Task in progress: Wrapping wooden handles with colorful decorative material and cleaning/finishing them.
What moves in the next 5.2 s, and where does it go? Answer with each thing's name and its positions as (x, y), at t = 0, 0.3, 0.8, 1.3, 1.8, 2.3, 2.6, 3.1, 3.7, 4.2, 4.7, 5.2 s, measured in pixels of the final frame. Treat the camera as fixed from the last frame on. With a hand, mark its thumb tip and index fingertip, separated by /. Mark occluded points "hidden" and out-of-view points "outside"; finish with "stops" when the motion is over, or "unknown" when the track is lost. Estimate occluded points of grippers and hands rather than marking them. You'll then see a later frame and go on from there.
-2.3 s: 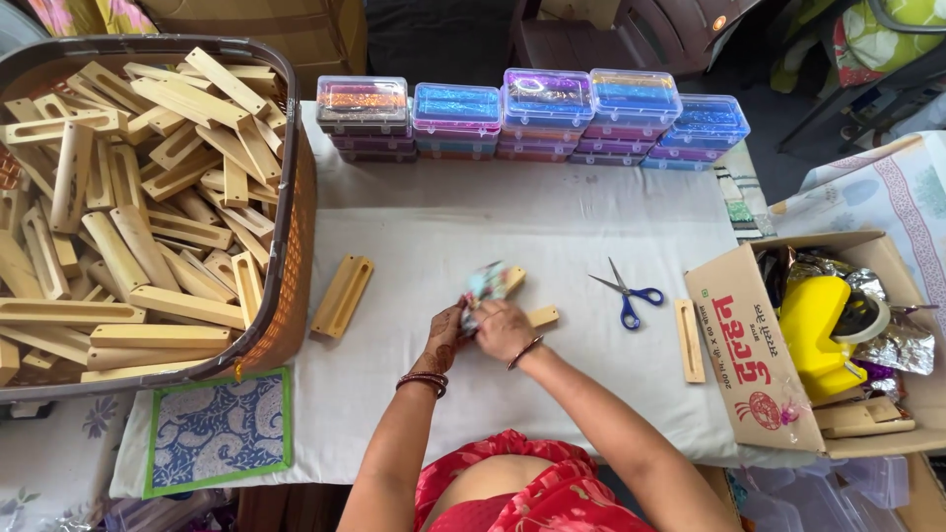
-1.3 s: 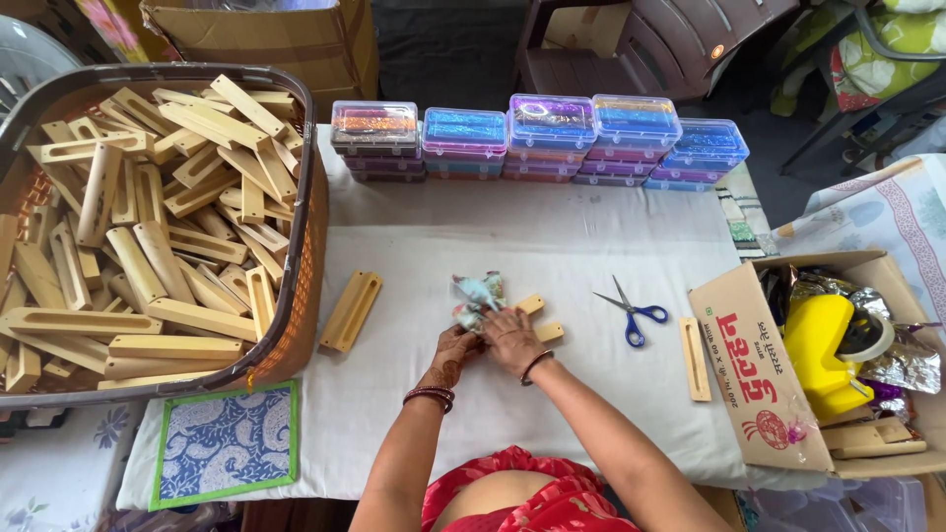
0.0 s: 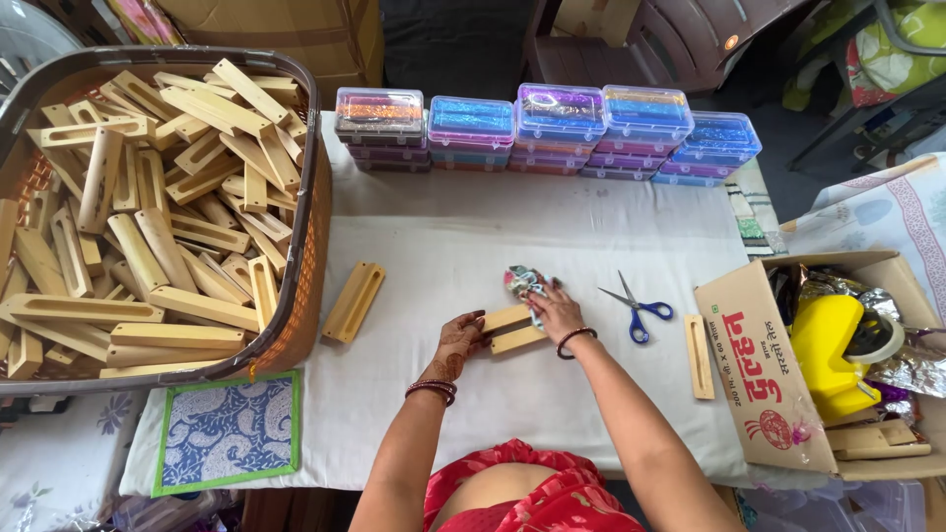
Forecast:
patterned cloth rag: (526, 285) (477, 297) (510, 284) (488, 298) (572, 277) (483, 303) (531, 280) (492, 294) (486, 299) (530, 286) (549, 286) (529, 291)
slotted wooden handle: (522, 337) (522, 337) (522, 337) (522, 337) (522, 337) (517, 324) (509, 327) (524, 316) (525, 315) (515, 320) stops
left hand: (483, 317)/(486, 313) (472, 308)/(481, 314) (486, 319)/(485, 310) (462, 306)/(481, 316) (494, 322)/(482, 313) (492, 352)/(469, 296) (491, 350)/(467, 296) (479, 338)/(466, 288) (485, 344)/(466, 289) (491, 339)/(482, 317) (491, 335)/(484, 307) (496, 339)/(478, 303)
right hand: (533, 307)/(526, 296) (487, 332)/(479, 315) (532, 319)/(515, 296) (503, 333)/(487, 315) (572, 305)/(565, 291) (495, 351)/(484, 328) (524, 324)/(523, 287) (493, 337)/(490, 311) (502, 334)/(488, 320) (522, 317)/(520, 299) (529, 318)/(537, 293) (530, 333)/(520, 316)

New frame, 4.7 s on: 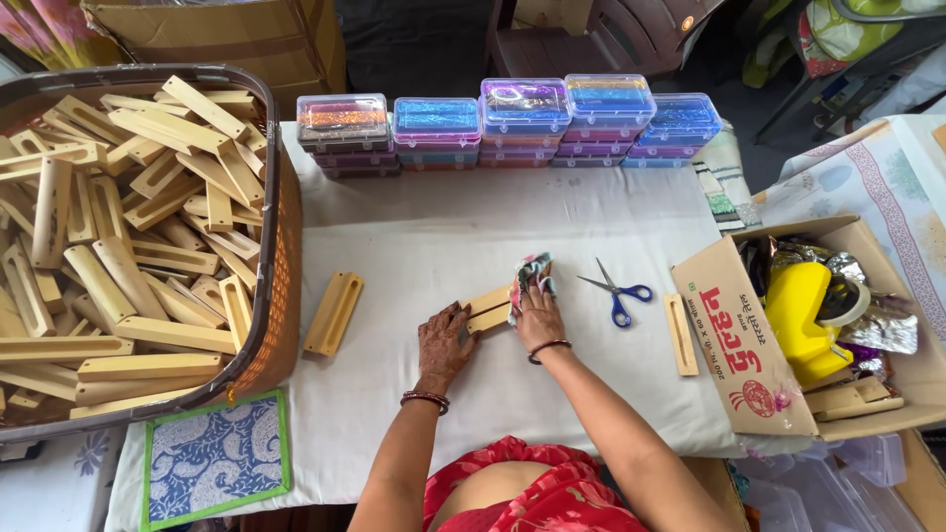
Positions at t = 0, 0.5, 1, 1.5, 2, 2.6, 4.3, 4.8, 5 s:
patterned cloth rag: (531, 279) (512, 286) (474, 298) (527, 291) (527, 291) hidden (514, 315) (545, 313) (545, 312)
slotted wooden handle: (495, 299) (492, 298) (505, 288) (509, 280) stops
slotted wooden handle: (500, 315) (496, 316) (505, 309) (496, 316) (496, 315) (509, 307) (502, 321) (524, 317) (514, 318)
left hand: (477, 333)/(467, 306) (482, 337)/(461, 302) (474, 337)/(458, 309) (478, 335)/(461, 318) (477, 335)/(460, 318) (476, 343)/(468, 320) (465, 373)/(461, 337) unknown
right hand: (513, 313)/(520, 287) (515, 328)/(504, 312) (495, 332)/(474, 314) (509, 307)/(510, 299) (524, 321)/(511, 304) (506, 329)/(476, 308) (513, 344)/(507, 299) (513, 327)/(501, 306) (518, 327)/(503, 308)

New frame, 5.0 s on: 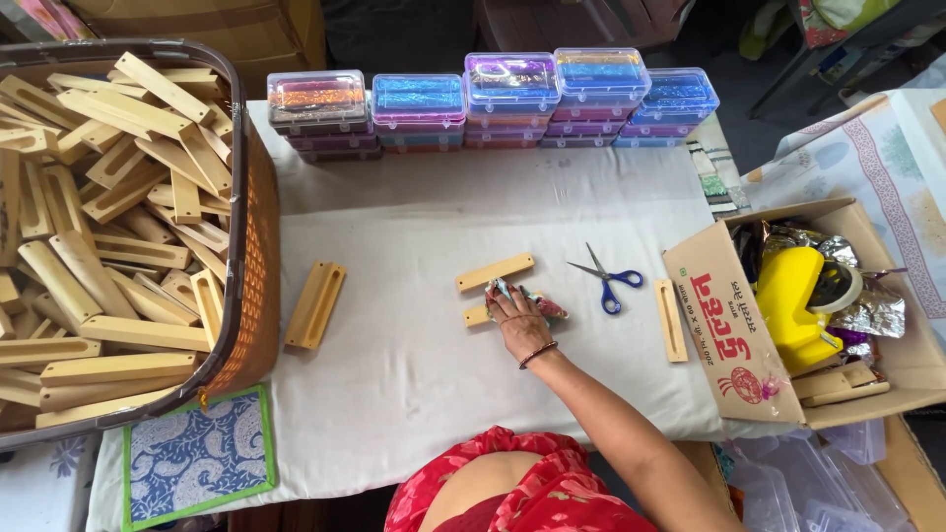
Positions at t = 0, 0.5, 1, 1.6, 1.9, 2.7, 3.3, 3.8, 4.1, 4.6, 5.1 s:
patterned cloth rag: (532, 303) (520, 300) (492, 288) (502, 274) (466, 285) (493, 283) (458, 293) (498, 281) (461, 303) (490, 278) (485, 290)
slotted wooden handle: (495, 272) (495, 272) (499, 268) (478, 294) (477, 293) (475, 304) stops
slotted wooden handle: (501, 309) (501, 306) (527, 299) (574, 284) stops
right hand: (505, 319)/(489, 299) (494, 318)/(475, 301) (493, 311)/(486, 298) (510, 295)/(500, 280) (467, 317)/(453, 290) (490, 310)/(485, 285) (466, 340)/(444, 301) (493, 314)/(490, 285) (467, 343)/(453, 319) (492, 301)/(483, 290) (468, 330)/(465, 292)

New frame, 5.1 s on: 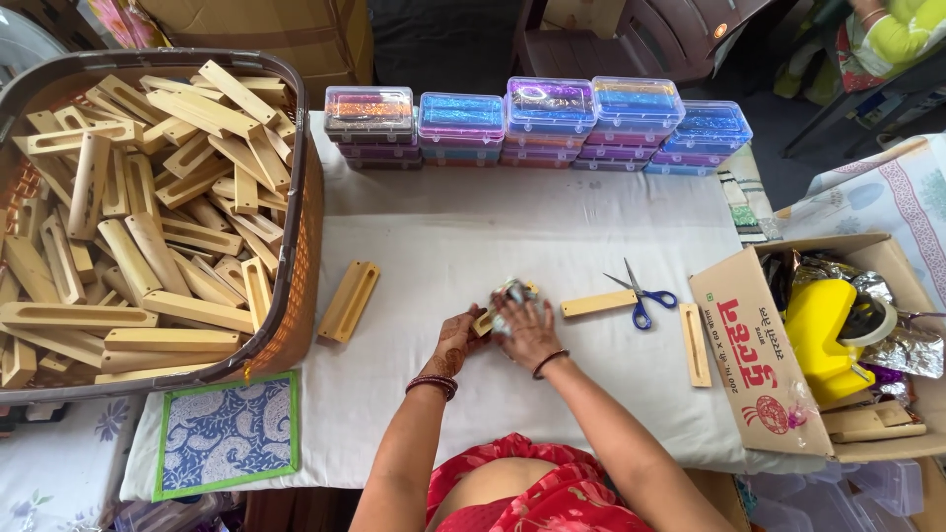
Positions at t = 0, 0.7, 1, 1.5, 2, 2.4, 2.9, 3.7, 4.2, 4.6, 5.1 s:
patterned cloth rag: (511, 297) (505, 290) (546, 291) (482, 308) (525, 286) (496, 299) (508, 304) (502, 310) (532, 289) (493, 306) (497, 295)
left hand: (474, 305)/(487, 314) (481, 310)/(486, 312) (484, 312)/(489, 313) (464, 298)/(483, 317) (480, 312)/(486, 312) (475, 312)/(483, 318) (479, 308)/(487, 320) (478, 304)/(486, 323) (483, 315)/(490, 314) (473, 306)/(486, 313) (487, 326)/(484, 298)
right hand: (493, 335)/(492, 298) (521, 325)/(488, 292) (528, 309)/(532, 278) (489, 346)/(477, 321) (510, 318)/(514, 287) (491, 328)/(487, 311) (498, 333)/(489, 306) (492, 340)/(489, 316) (522, 318)/(518, 294) (506, 325)/(493, 316) (514, 325)/(483, 297)

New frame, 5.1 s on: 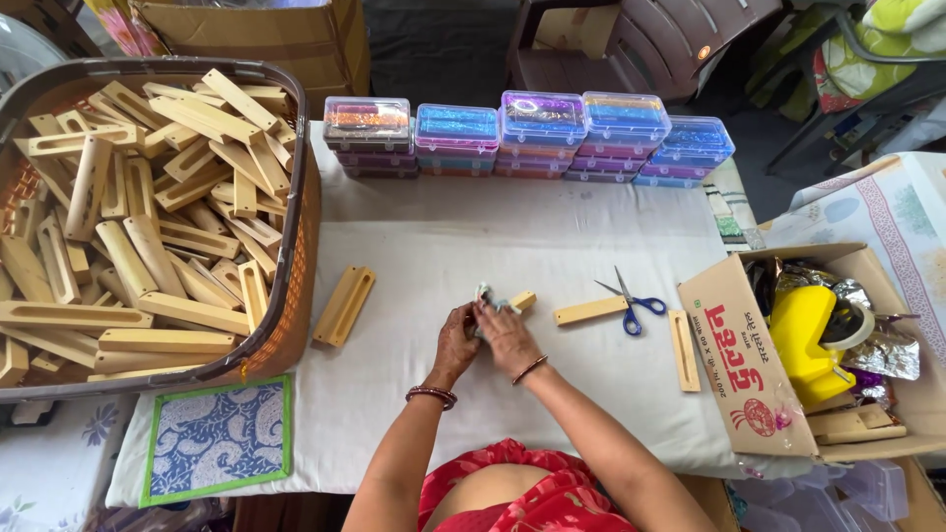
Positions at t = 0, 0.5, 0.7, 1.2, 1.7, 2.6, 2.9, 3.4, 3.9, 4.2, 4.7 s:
patterned cloth rag: (489, 301) (517, 297) (518, 329) (552, 330) (507, 317) (493, 310) (545, 289) (520, 302) (496, 306) (531, 296) (498, 304)
slotted wooden handle: (591, 310) (591, 310) (591, 310) (554, 328) (516, 316) (524, 318) (512, 323) (522, 319) (526, 316) (512, 324) (526, 315)
left hand: (479, 332)/(476, 304) (491, 343)/(473, 313) (486, 340)/(471, 317) (482, 320)/(468, 317) (486, 341)/(481, 315) stops
right hand: (506, 332)/(475, 304) (514, 319)/(506, 302) (522, 319)/(510, 314) (562, 331)/(554, 320) (504, 323)/(502, 308) (474, 354)/(467, 313) (533, 317)/(534, 286) (497, 333)/(497, 295) (485, 332)/(478, 311) (505, 325)/(511, 290) (480, 336)/(480, 309)

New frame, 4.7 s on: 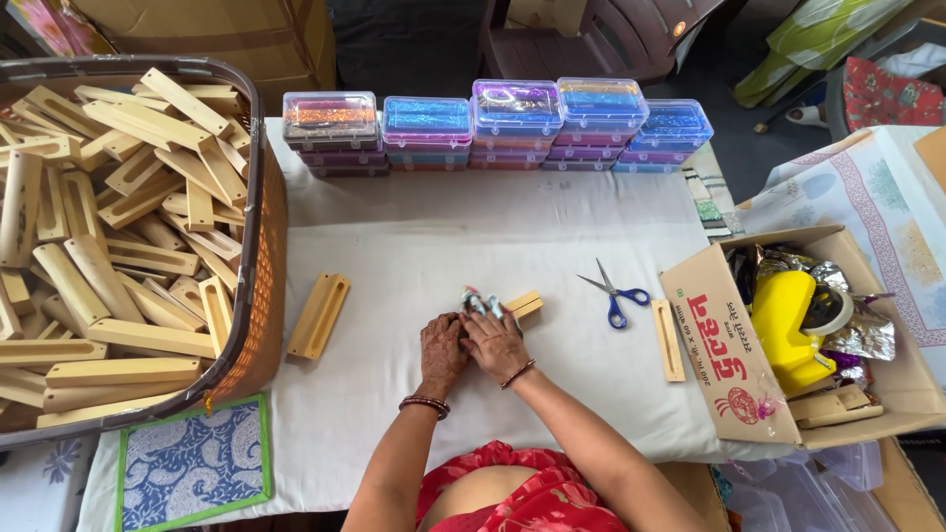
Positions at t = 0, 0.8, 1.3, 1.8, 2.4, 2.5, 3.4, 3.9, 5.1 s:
patterned cloth rag: (480, 306) (479, 306) (535, 279) (512, 294) (490, 302) (506, 292) (523, 285) (523, 269) (497, 297)
slotted wooden handle: (506, 309) (506, 310) (495, 319) (493, 320) (500, 312) (497, 313) (491, 319) (498, 311) (486, 327)
slotted wooden handle: (510, 316) (510, 318) (500, 326) (497, 327) (505, 319) (502, 321) (496, 326) (501, 323) (491, 336)
left hand: (470, 345)/(463, 318) (475, 347)/(467, 325) (479, 347)/(468, 326) (475, 347)/(466, 325) (478, 347)/(465, 323) (471, 348)/(465, 323) (481, 344)/(467, 311) (481, 318)/(489, 315) (465, 323)/(480, 322)
right hand: (463, 340)/(463, 312) (478, 327)/(465, 319) (527, 300)/(518, 284) (490, 331)/(492, 295) (470, 341)/(473, 309) (481, 331)/(487, 297) (502, 319)/(505, 291) (522, 300)/(516, 280) (475, 327)/(475, 299)

